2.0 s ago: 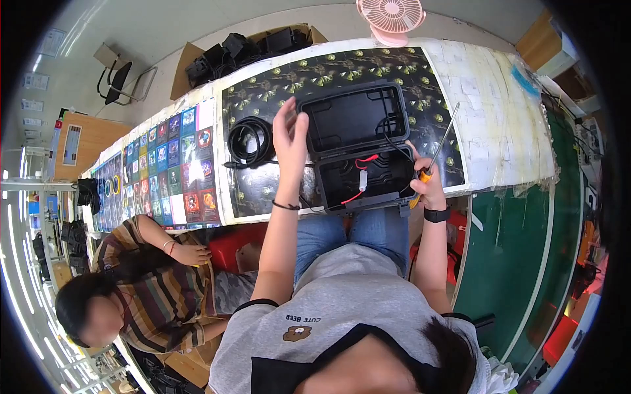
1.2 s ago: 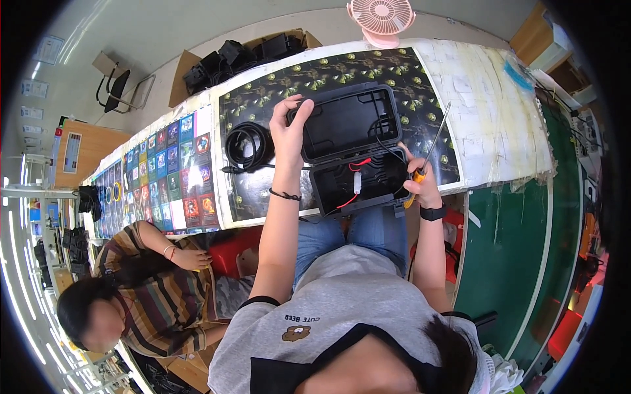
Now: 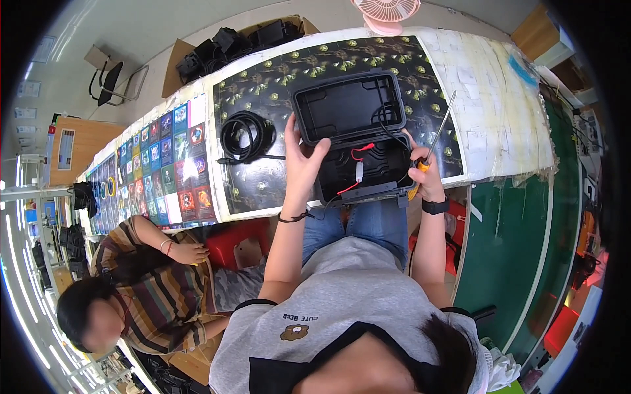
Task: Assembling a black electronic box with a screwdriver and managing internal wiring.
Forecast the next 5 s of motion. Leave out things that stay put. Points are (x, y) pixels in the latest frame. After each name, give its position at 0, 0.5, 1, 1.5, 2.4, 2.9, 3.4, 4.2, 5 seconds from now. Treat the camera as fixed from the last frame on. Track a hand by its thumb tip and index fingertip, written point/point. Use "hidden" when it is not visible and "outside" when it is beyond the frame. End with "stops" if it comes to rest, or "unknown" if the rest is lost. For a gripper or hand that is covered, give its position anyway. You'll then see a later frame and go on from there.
yellow-handled screwdriver: (430, 152) (429, 153) (428, 151) (428, 148) (428, 148) (423, 150) (425, 148) (429, 141) (404, 77)
left hand: (327, 140)/(293, 114) (330, 139)/(282, 110) (339, 131)/(302, 73) (351, 127)/(330, 73) (392, 189)/(404, 172) (383, 199)/(401, 184) (330, 208)/(332, 175) (357, 189)/(365, 165) (342, 187)/(339, 168)
right hand: (407, 172)/(411, 157) (406, 170)/(409, 157) (404, 167)/(409, 157) (404, 163)/(407, 153) (411, 160)/(409, 150) (409, 158)/(405, 125) (410, 162)/(406, 130) (409, 141)/(408, 122) (393, 91)/(399, 78)

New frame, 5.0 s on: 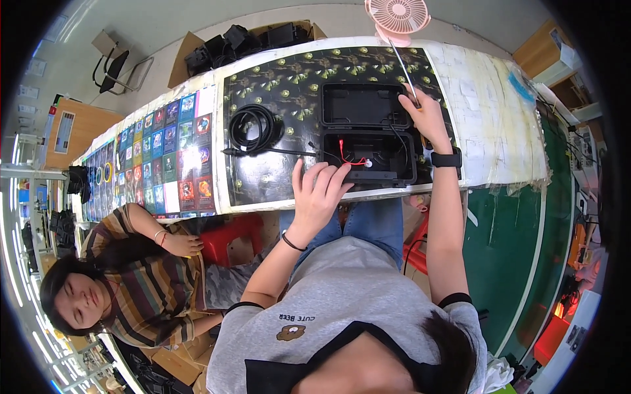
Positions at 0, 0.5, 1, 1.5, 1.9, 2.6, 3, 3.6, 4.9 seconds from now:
yellow-handled screwdriver: (410, 85) (444, 109) (454, 124) (436, 131) (419, 158) (421, 152) (413, 135) (412, 134) (380, 149)
black hinged electronic box: (368, 132) (372, 138) (366, 135) (359, 137) (355, 144) (357, 142) (354, 135) (352, 134) (346, 131)
left hand: (346, 184)/(345, 164) (343, 192)/(356, 168) (340, 182)/(328, 173) (337, 163)/(301, 137) (330, 152)/(308, 134) (336, 146)/(315, 120) (335, 141)/(313, 119) (334, 141)/(312, 118) (335, 161)/(333, 134)
right hand: (399, 97)/(405, 86) (416, 108)/(422, 87) (416, 127)/(419, 108) (408, 133)/(407, 123) (387, 170)/(398, 150) (387, 165)/(400, 137) (391, 151)/(406, 133) (384, 148)/(399, 112) (374, 168)/(377, 128)

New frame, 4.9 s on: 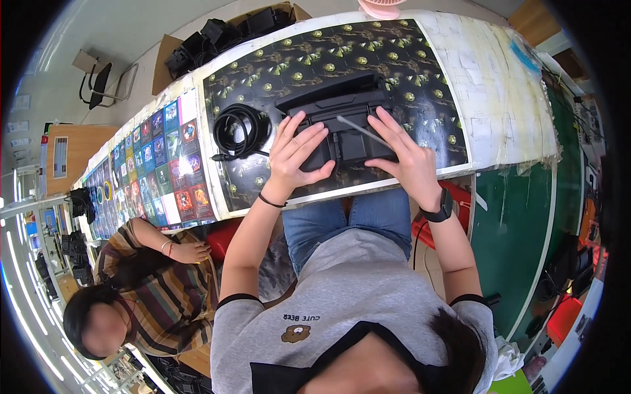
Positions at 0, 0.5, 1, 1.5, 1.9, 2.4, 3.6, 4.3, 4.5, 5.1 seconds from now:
yellow-handled screwdriver: (378, 140) (405, 138) (364, 137) (355, 142) (353, 141) (342, 146) (340, 145) (364, 143) (406, 113) (367, 118)
black hinged electronic box: (337, 123) (304, 83) (301, 83) (298, 83) (296, 87) (299, 90) (292, 89) (291, 103) (292, 104) (298, 101)
left hand: (330, 156)/(323, 128) (317, 113)/(297, 92) (308, 113)/(275, 96) (300, 113)/(250, 101) (299, 115)/(251, 103) (300, 116)/(257, 105) (302, 114)/(274, 105) (281, 129)/(250, 110) (290, 124)/(257, 94) (308, 112)/(305, 74)
right hand: (372, 160)/(371, 117) (397, 140)/(406, 121) (386, 161)/(386, 141) (372, 168)/(372, 144) (377, 166)/(366, 148) (365, 181)/(362, 151) (361, 181)/(361, 146) (382, 183)/(368, 157) (391, 148)/(389, 130) (367, 145)/(364, 137)

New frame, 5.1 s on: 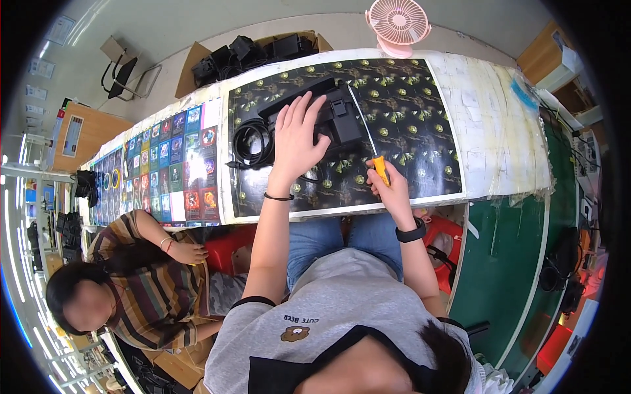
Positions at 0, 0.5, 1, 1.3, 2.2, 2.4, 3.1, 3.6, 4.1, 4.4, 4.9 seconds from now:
yellow-handled screwdriver: (373, 146) (383, 141) (404, 141) (401, 142) (411, 146) (404, 145) (490, 175) (545, 237) (544, 229) (545, 239) (563, 232)
black hinged electronic box: (315, 120) (314, 121) (319, 148) (314, 150) (304, 148) (291, 146) (253, 144) (240, 142) stops
coiled black power cable: (252, 144) (252, 144) (252, 144) (252, 144) (252, 144) (252, 144) (324, 158) (336, 166) (360, 176) (364, 175) (367, 177)
coiled black power cable: hidden hidden hidden hidden hidden (565, 251) (565, 251) (565, 251) (563, 243) (566, 250) (592, 213)
left hand: (321, 133)/(323, 99) (320, 133)/(323, 99) (329, 158)/(331, 129) (322, 158)/(329, 134) (366, 128)/(365, 126) (357, 130)/(358, 130) (311, 154)/(323, 142) (331, 161)/(338, 148) (351, 176)/(360, 160) stops
right hand: (371, 169)/(369, 162) (374, 163)/(369, 156) (387, 159)/(383, 152) (385, 161)/(381, 154) (394, 160)/(390, 152) (388, 159)/(383, 151) (482, 165)/(471, 164) (539, 225)/(534, 225) (537, 224)/(536, 230) (538, 230)/(535, 234) (560, 215)/(558, 208)

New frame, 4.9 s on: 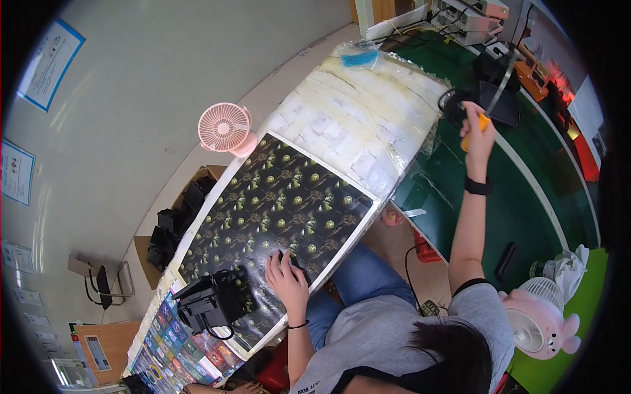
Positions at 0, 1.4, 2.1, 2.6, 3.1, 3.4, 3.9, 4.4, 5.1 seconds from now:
yellow-handled screwdriver: (488, 112) (288, 223) (370, 178) (301, 264) (352, 177) (335, 192) (329, 193) stops
black hinged electronic box: (496, 89) (409, 224) (406, 203) (307, 214) (291, 225) (290, 229) (287, 236) stops
coiled black power cable: (291, 270) hidden (191, 393) stops
coiled black power cable: (456, 105) (268, 238) (259, 257) (232, 273) (213, 290) stops
red wire with white fuse holder: hidden (390, 148) (375, 144) (262, 218) (255, 259) (254, 261) (286, 294) (299, 287) (297, 292)
left hand: (292, 268)/(287, 253) (304, 251)/(285, 234) (287, 264)/(277, 251) (250, 285)/(239, 275) (250, 287)/(231, 278) (296, 271)/(281, 258) (290, 306)/(278, 287) (284, 278)/(280, 278) (302, 280)/(289, 272)
right hand: (471, 106)/(464, 103) (300, 239)/(293, 227) (379, 187)/(366, 172) (313, 248)/(297, 257) (333, 192)/(328, 180) (329, 205)/(333, 180) (320, 222)/(321, 183) (321, 222)/(321, 188) (320, 221)/(319, 190)

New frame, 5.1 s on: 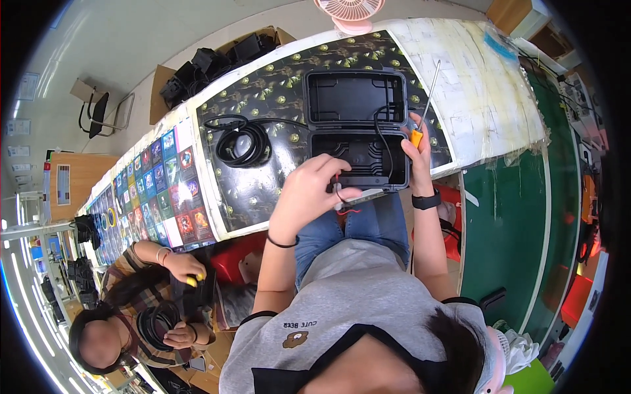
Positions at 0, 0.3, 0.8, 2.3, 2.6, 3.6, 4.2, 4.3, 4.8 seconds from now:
black hinged electronic box: (357, 130) (358, 129) (357, 129) (356, 128) (357, 128) (357, 128) (351, 133) (348, 130) (336, 120)
red wire with white fuse holder: (339, 195) (343, 193) (349, 189) (351, 158) (355, 163) (342, 167) stops
left hand: (352, 187)/(344, 170) (332, 194)/(330, 180) (341, 178)/(334, 167) (349, 149)/(343, 136) (360, 166)/(345, 150) (340, 137)/(333, 113) (302, 120)/(288, 93) (299, 122)/(284, 95) (292, 126)/(269, 105)

